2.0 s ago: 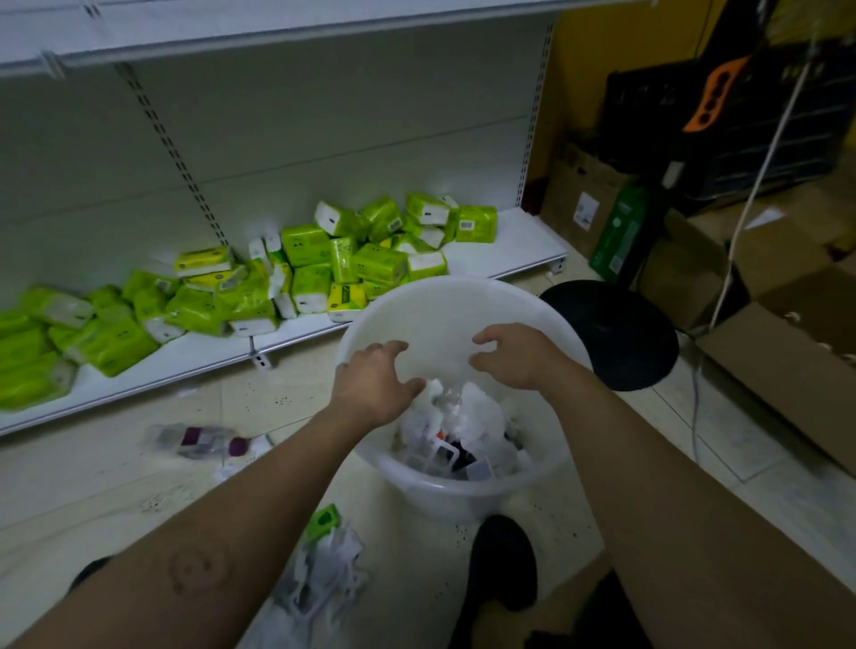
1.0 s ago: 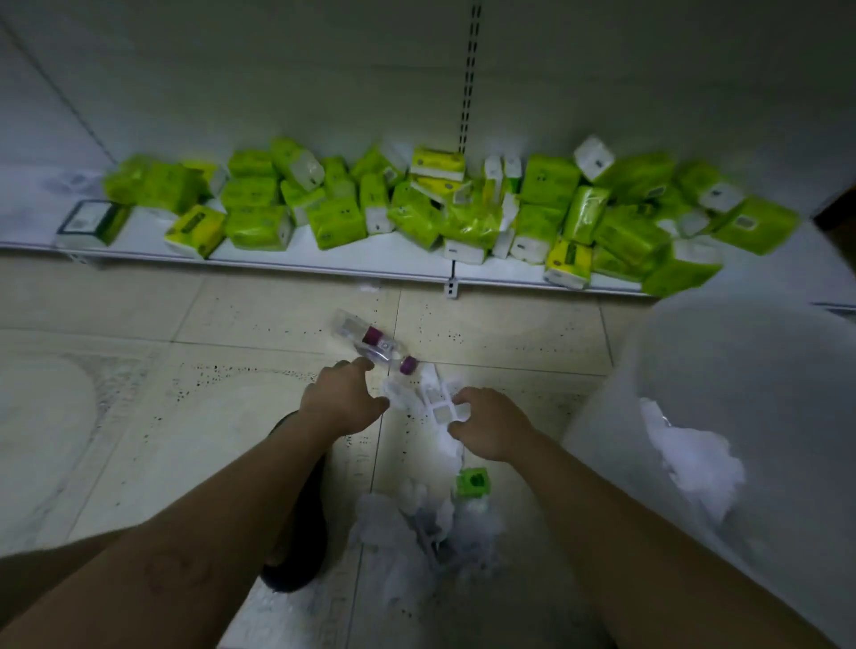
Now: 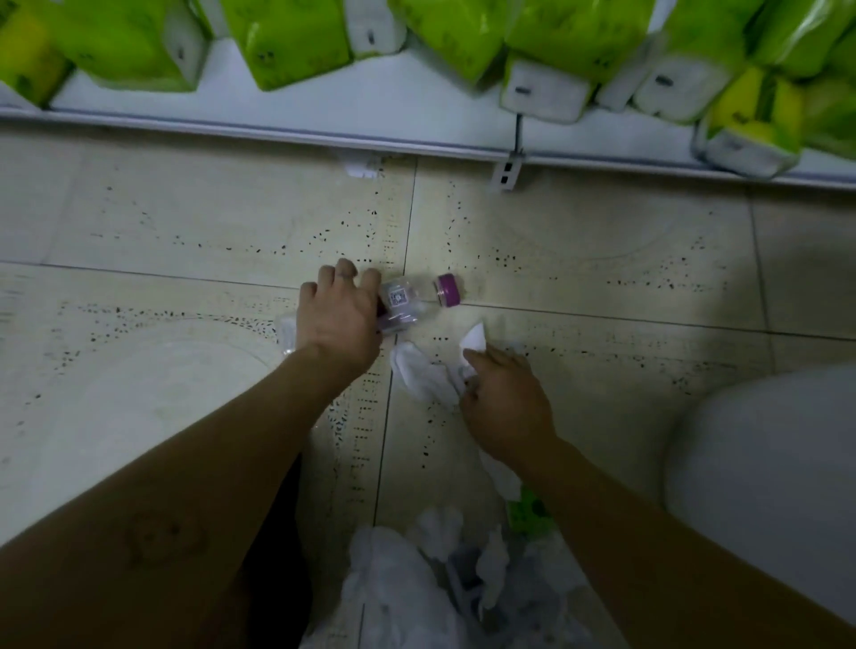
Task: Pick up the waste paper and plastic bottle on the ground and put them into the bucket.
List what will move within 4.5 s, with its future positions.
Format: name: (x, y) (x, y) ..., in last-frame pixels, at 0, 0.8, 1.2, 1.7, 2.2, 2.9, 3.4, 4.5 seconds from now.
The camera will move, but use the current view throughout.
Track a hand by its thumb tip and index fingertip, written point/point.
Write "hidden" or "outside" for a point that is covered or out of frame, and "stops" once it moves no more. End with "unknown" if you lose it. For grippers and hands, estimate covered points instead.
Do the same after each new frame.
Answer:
crumpled white tissue: (423, 373) (423, 373) (423, 373) (423, 373) (423, 373) (423, 373) (440, 399) hidden
white tissue strip: (502, 475) (502, 475) (502, 475) (502, 475) (502, 475) (502, 475) (499, 448) hidden

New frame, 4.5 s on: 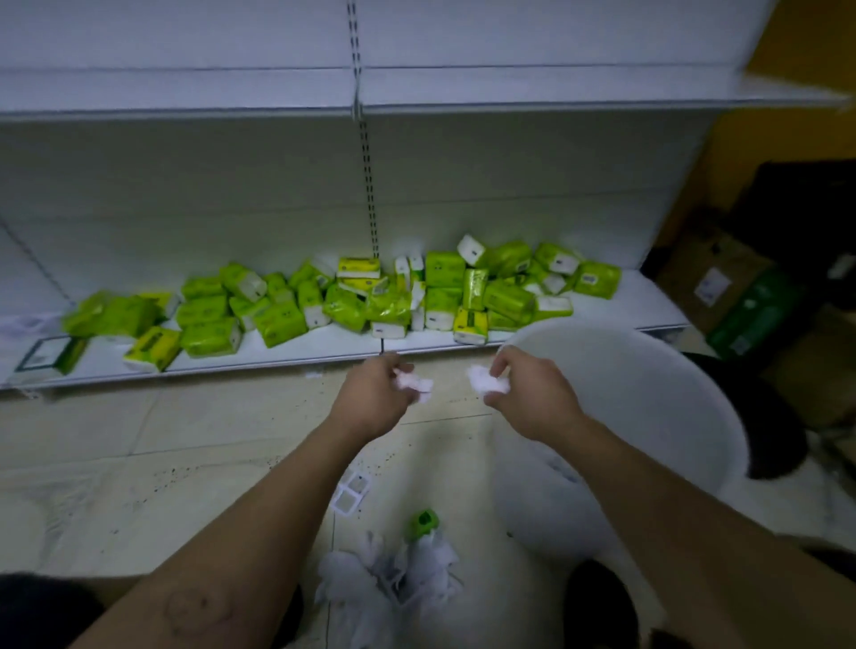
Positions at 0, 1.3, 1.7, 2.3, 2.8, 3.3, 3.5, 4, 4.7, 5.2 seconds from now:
white plastic grid frame: (350, 494) (350, 494) (350, 494) (360, 474) (378, 490) (395, 464) (395, 437) (506, 371) (555, 432) (555, 432)
small green card: (424, 523) (424, 523) (424, 523) (433, 520) (430, 536) (432, 494) (440, 462) (599, 386) (582, 456) (582, 456)
left hand: (420, 388)/(412, 374) (453, 432)/(445, 396) (364, 488)/(352, 457) (361, 481)/(341, 467) (364, 490)/(360, 497) (382, 472)/(375, 469) (389, 441)/(379, 443) (503, 379)/(493, 358) (581, 401)/(564, 365) (468, 447)/(454, 412)
right hand: (483, 391)/(492, 377) (507, 447)/(500, 402) (423, 517)/(427, 488) (423, 515)/(439, 496) (414, 516)/(432, 512) (420, 476)/(433, 481) (427, 450)/(440, 450) (622, 390)/(633, 388) (661, 398)/(668, 396) (501, 437)/(499, 416)

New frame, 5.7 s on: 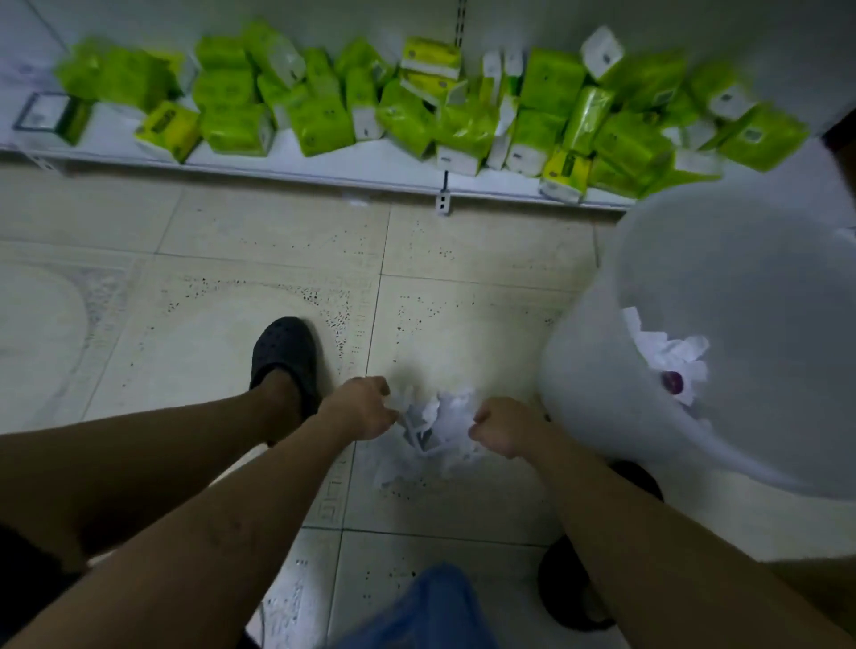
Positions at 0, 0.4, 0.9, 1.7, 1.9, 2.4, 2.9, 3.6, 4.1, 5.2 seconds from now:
large crumpled white tissue: (373, 422) (373, 422) (398, 430) (407, 376) (449, 331) (710, 264) hidden hidden hidden hidden
small white paper scrap: hidden (459, 395) (475, 414) (491, 369) (576, 302) (825, 282) hidden hidden hidden hidden
left hand: (396, 414)/(386, 391) (392, 420)/(390, 408) (384, 425)/(384, 423) (402, 368)/(400, 367) (450, 328)/(442, 328) (706, 275)/(673, 278) (719, 332)/(705, 276) (633, 299)/(612, 236) (437, 359)/(419, 315) (421, 424)/(405, 405)
right hand: (479, 430)/(495, 439) (446, 431)/(453, 410) (467, 416)/(477, 415) (480, 379)/(478, 385) (560, 301)/(554, 316) (810, 295)/(843, 313) (814, 347)/(830, 293) (654, 330)/(677, 265) (472, 379)/(487, 340) (471, 409)/(473, 416)

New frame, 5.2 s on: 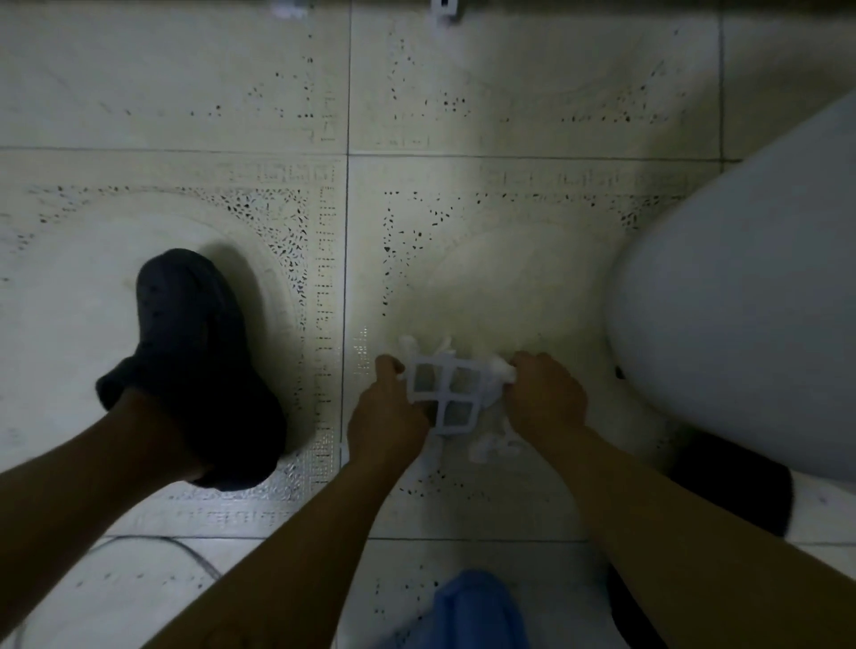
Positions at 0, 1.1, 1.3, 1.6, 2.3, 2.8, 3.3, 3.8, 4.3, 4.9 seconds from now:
white plastic grid frame: (445, 393) hidden hidden hidden hidden hidden hidden hidden hidden outside
crumpled white tissue: (496, 376) hidden hidden outside hidden hidden hidden hidden hidden hidden
small white tissue wad: hidden (401, 387) (401, 387) (401, 387) (401, 387) (401, 387) (405, 364) (410, 393) (441, 409) hidden
torn white tissue scrap: (492, 447) (492, 447) (492, 447) (492, 447) (492, 447) (492, 447) (494, 432) (505, 442) (739, 447) hidden

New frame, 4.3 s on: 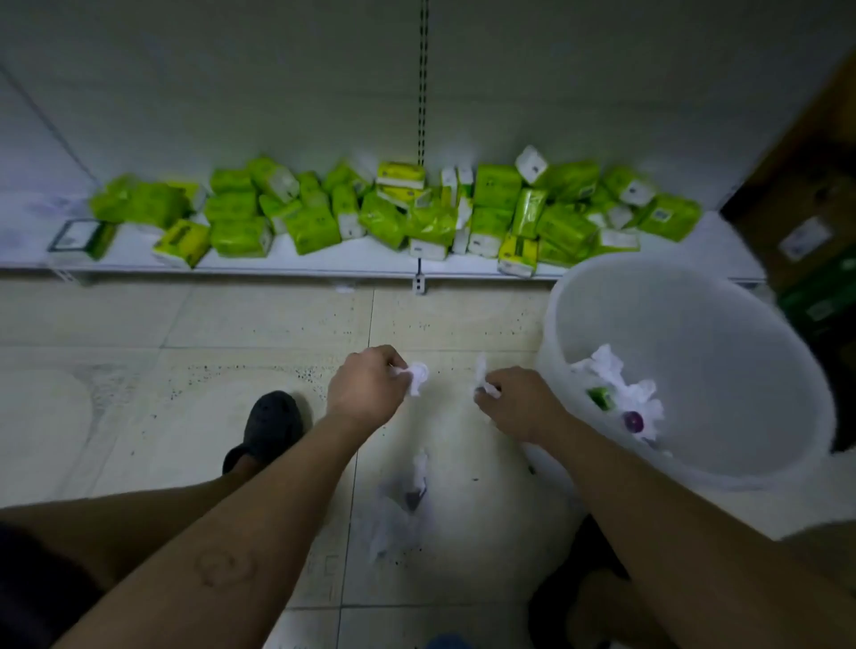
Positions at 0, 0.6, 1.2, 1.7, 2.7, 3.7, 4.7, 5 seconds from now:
small white tissue wad: (415, 377) (610, 314) hidden hidden hidden hidden hidden hidden
wide white tissue piece: (389, 530) (389, 530) (389, 530) (389, 530) (400, 511) (449, 401) (474, 362) (505, 335)
twisted white tissue scrap: (420, 470) (420, 470) (420, 470) (420, 470) (429, 450) (533, 360) (564, 360) (588, 335)
translucent plastic grid frame: hidden hidden hidden hidden (406, 472) (462, 435) (487, 463) (494, 470)
left hand: (405, 373)/(407, 377) (608, 309)/(595, 317) (605, 344)/(596, 311) (436, 426)/(425, 390) (387, 497)/(385, 503) (428, 381)/(429, 380) (486, 365)/(476, 379) (513, 302)/(487, 315)
right hand: (478, 390)/(494, 412) (694, 302)/(673, 314) (678, 348)/(676, 307) (480, 421)/(475, 396) (424, 464)/(429, 465) (535, 363)/(533, 360) (569, 361)/(569, 361) (596, 345)/(590, 336)

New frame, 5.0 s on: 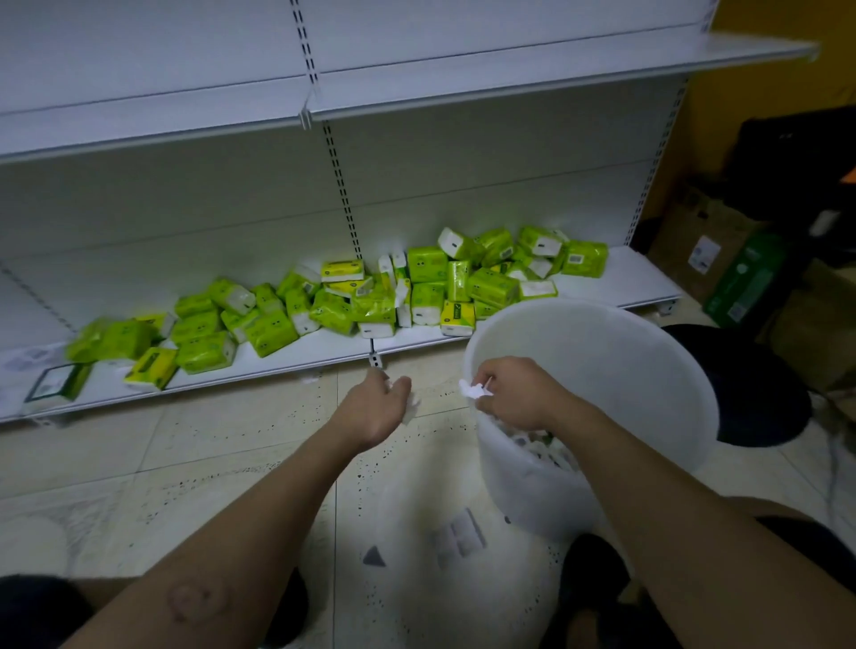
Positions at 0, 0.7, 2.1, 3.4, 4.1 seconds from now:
translucent plastic grid frame: (457, 538) (457, 538) (457, 536) (450, 377) (581, 403)
gray triangular scrap: (373, 557) (373, 557) (375, 557) (400, 384) (524, 398)
left hand: (405, 376)/(393, 390) (535, 408)/(504, 355) (386, 547)/(362, 557) (402, 383)/(395, 385) (518, 403)/(526, 396)
right hand: (477, 397)/(475, 389) (574, 400)/(585, 350) (447, 552)/(473, 530) (458, 388)/(466, 360) (593, 412)/(595, 397)

